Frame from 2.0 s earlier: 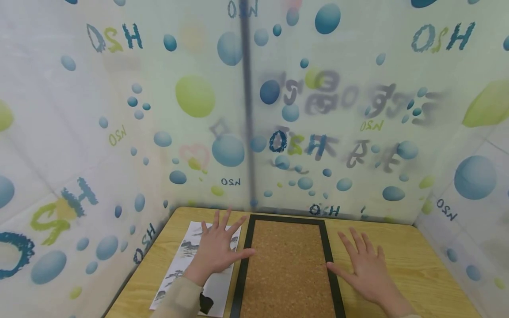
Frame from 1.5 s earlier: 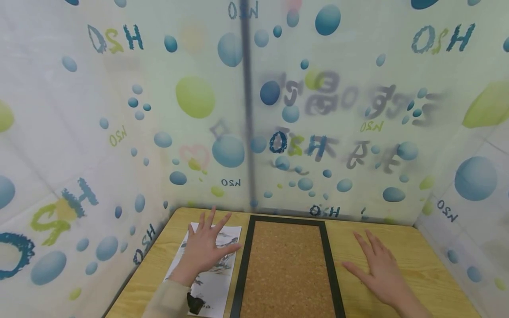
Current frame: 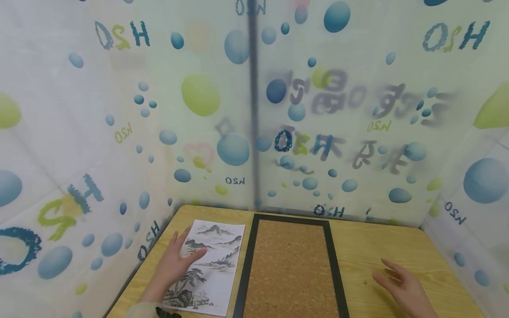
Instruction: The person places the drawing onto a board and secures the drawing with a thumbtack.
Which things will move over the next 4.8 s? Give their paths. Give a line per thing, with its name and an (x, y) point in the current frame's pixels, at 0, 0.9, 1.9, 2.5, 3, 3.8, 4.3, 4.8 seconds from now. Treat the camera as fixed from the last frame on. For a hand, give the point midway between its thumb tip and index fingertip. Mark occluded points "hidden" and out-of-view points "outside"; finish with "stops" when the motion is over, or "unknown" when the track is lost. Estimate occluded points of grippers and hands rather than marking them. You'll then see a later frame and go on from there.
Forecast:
ink landscape drawing on white paper: (207, 264) (207, 264) (207, 264) (205, 261) (202, 251) (210, 239) (220, 238) (237, 245)
small thumbtack: (365, 282) hidden (363, 283) (370, 277) (374, 272) (380, 261) (382, 251) (374, 240)
left hand: (192, 238) (182, 260) (176, 267) (172, 261) (167, 251) (173, 239) (184, 239) (202, 243)
right hand: (374, 265) (360, 278) (360, 282) (367, 277) (372, 274) (378, 262) (379, 252) (370, 240)

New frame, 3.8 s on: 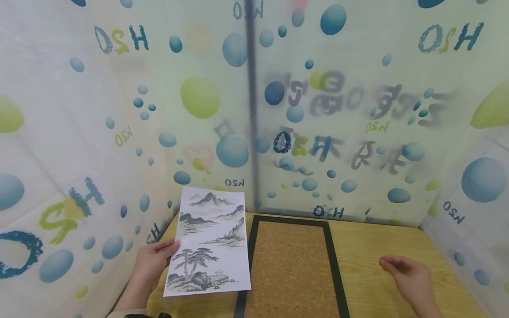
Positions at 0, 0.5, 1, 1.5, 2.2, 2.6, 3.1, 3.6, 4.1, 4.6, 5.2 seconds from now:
ink landscape drawing on white paper: (210, 239) (220, 239) (238, 245) (254, 250) (276, 258) (285, 263) (291, 268) stops
small thumbtack: (380, 261) (381, 251) (373, 240) (367, 233) (357, 227) (346, 223) (336, 223) (323, 223) (307, 224) (298, 226) (296, 230)
left hand: (173, 242) (184, 241) (202, 245) (220, 248) (242, 254) (251, 258) (257, 263) stops
right hand: (378, 262) (378, 252) (370, 240) (363, 232) (353, 226) (343, 222) (334, 222) (320, 221) (304, 223) (296, 226) (292, 228)

